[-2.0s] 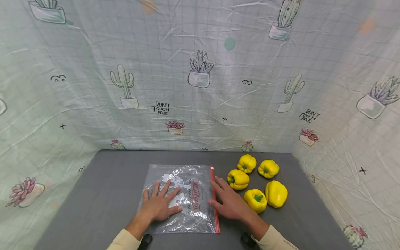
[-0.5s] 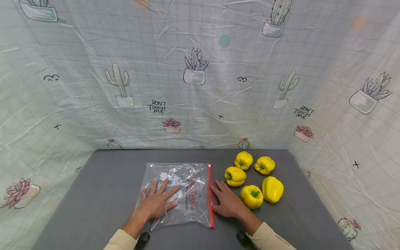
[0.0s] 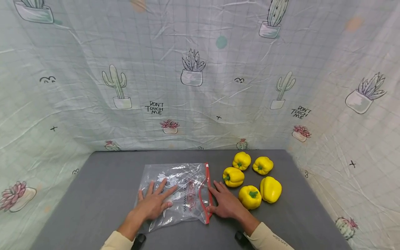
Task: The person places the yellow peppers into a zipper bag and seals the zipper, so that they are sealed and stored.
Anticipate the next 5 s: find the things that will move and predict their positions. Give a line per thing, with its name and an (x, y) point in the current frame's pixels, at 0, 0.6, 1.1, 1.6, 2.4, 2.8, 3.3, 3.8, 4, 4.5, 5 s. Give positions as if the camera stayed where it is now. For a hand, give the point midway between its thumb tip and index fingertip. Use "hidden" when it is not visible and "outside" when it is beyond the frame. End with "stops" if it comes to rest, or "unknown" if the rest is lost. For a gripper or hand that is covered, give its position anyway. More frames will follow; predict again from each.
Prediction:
left hand: (172, 195) (172, 200) (178, 199) (185, 194) (190, 194) (188, 197) (190, 193) (185, 186) stops

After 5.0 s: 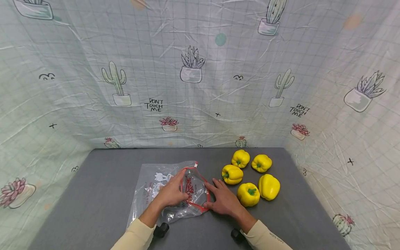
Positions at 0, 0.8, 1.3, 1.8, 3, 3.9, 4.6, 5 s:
yellow bell pepper: (232, 174) (232, 174) (232, 174) (232, 174) (231, 175) (227, 172) (223, 173) (221, 174)
right hand: (203, 194) (211, 177) (223, 168) (229, 168) (231, 174) (226, 170) (222, 171) (220, 173)

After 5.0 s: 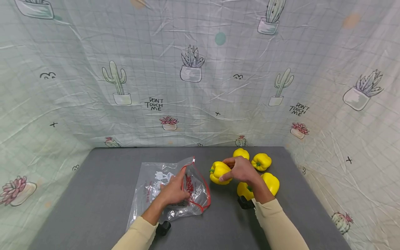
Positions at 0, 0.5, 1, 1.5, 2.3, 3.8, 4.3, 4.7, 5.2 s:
yellow bell pepper: (221, 173) (218, 174) (215, 175) (211, 176) (206, 178) (197, 179) (194, 178) (192, 177) (188, 175)
right hand: (220, 171) (217, 173) (213, 174) (209, 175) (204, 177) (195, 178) (196, 178) (195, 176) (192, 176)

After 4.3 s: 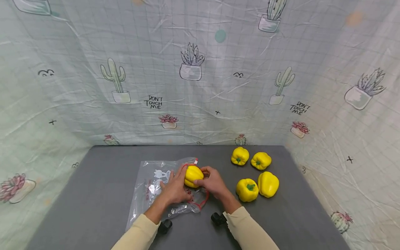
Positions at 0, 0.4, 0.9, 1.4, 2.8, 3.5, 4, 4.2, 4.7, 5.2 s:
yellow bell pepper: (193, 176) (191, 176) (187, 174) (182, 172) (169, 167) stops
left hand: (188, 182) (187, 179) (186, 177) (187, 177) (183, 175) stops
right hand: (195, 177) (194, 175) (192, 175) (189, 175) (179, 173) (214, 145) (229, 139) (235, 137) (242, 140) (241, 147)

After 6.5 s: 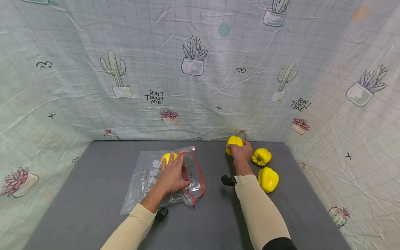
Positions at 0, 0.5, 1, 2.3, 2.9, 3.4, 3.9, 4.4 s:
yellow bell pepper: (235, 145) (231, 143) (227, 143) (215, 147) (207, 153) (199, 158) (195, 160) (195, 162)
right hand: (236, 143) (232, 141) (227, 141) (216, 146) (208, 151) (200, 156) (195, 158) (194, 162)

